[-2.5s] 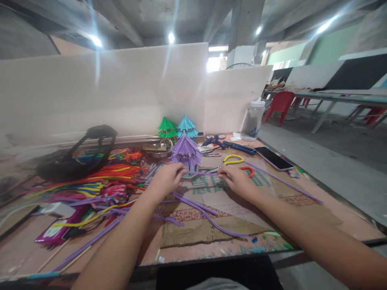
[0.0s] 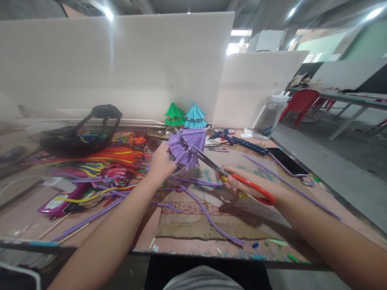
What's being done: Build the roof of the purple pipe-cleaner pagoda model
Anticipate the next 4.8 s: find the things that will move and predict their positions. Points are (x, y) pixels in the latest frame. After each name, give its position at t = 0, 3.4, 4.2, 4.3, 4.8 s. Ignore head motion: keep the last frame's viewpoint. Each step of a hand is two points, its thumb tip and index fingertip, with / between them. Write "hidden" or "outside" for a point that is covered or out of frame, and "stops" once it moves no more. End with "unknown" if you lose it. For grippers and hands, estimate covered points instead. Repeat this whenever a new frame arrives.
scissors with red and yellow handles: (230, 176) (237, 170) (235, 165) stops
left hand: (183, 156)/(181, 146) (191, 164)/(191, 157) (192, 166)/(188, 154) (192, 166)/(188, 155) (189, 167)/(184, 156)
right hand: (225, 180)/(220, 183) (236, 175)/(227, 164) (236, 166)/(231, 161) stops

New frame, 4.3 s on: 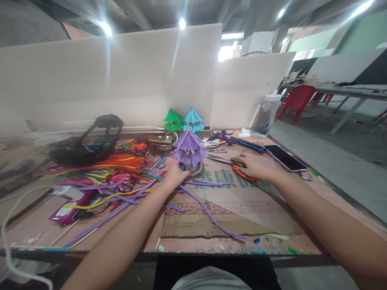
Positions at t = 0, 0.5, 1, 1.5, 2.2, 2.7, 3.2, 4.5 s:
blue hot glue gun: (218, 136) (218, 136) (218, 136) (218, 136) (218, 136) (221, 136) (221, 134) (221, 128)
left hand: (193, 168)/(188, 157) (189, 169)/(184, 159) (188, 176)/(191, 176) (196, 175)/(197, 178) (191, 164)/(181, 175) (182, 155)/(169, 144) (184, 168)/(174, 149) (188, 168)/(183, 166)
right hand: (236, 166)/(231, 160) (236, 166)/(231, 161) (219, 178)/(220, 179) (217, 176)/(215, 177) (221, 172)/(223, 174) (231, 143)/(229, 136) (225, 140)/(224, 136) (213, 137)/(216, 138)

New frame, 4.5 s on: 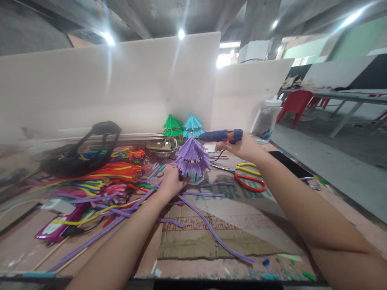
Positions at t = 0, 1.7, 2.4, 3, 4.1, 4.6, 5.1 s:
right hand: (214, 144)/(217, 146) (214, 148)/(214, 144) (214, 145)/(218, 144) (215, 148)/(218, 145) stops

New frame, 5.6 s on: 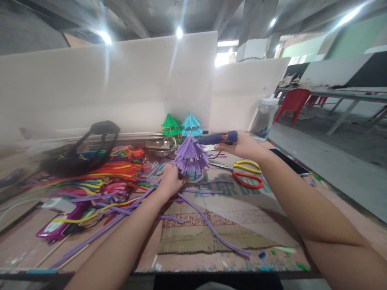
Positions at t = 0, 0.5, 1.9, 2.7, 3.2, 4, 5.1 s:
blue hot glue gun: (219, 140) (220, 140) (220, 143) (220, 145) (221, 145) (221, 137) (234, 118)

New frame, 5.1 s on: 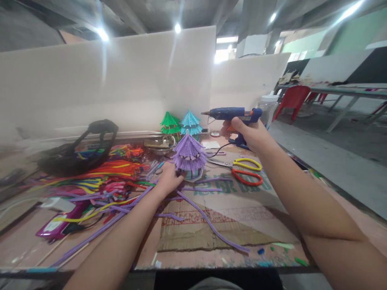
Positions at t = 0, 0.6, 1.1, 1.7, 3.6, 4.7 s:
blue hot glue gun: (233, 115) (235, 114) (235, 115) (233, 118) (216, 135) (215, 145)
left hand: (185, 172)/(183, 167) (179, 178)/(175, 178) (195, 158)/(193, 163) (195, 160)/(190, 161) (185, 173)/(181, 166) (185, 173)/(181, 167)
right hand: (233, 118)/(226, 126) (234, 117)/(227, 124) (233, 119)/(225, 127) (228, 122)/(222, 132) (209, 143)/(214, 141) (210, 156)/(213, 151)

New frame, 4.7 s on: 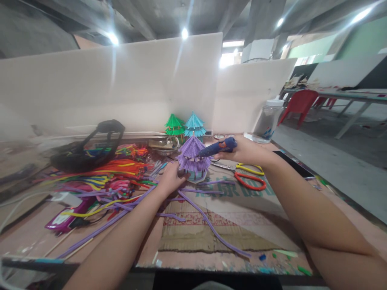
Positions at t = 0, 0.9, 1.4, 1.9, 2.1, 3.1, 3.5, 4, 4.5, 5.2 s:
purple pipe-cleaner pagoda model: (193, 159) (193, 158) (193, 159) (191, 155) (190, 156) (191, 155) (194, 155) (194, 155) (194, 155) (185, 154)
scissors with red and yellow handles: (236, 172) (236, 172) (236, 172) (237, 173) (241, 172) (224, 166) (223, 166) (222, 166) (221, 166) (233, 169)
blue hot glue gun: (219, 147) (219, 138) (220, 142) stops
left hand: (187, 175)/(184, 168) (186, 173)/(183, 166) (185, 173)/(182, 166) (183, 172)/(182, 162) (182, 171)/(182, 161) (181, 168)/(179, 158) stops
right hand: (214, 159)/(217, 154) (220, 143)/(221, 143) (239, 152)/(239, 145) (251, 179)/(234, 168) (250, 177)/(241, 167) (225, 171)/(221, 169) (223, 172)/(219, 169) (223, 171)/(218, 170) (222, 171)/(219, 170) (237, 178)/(230, 169)

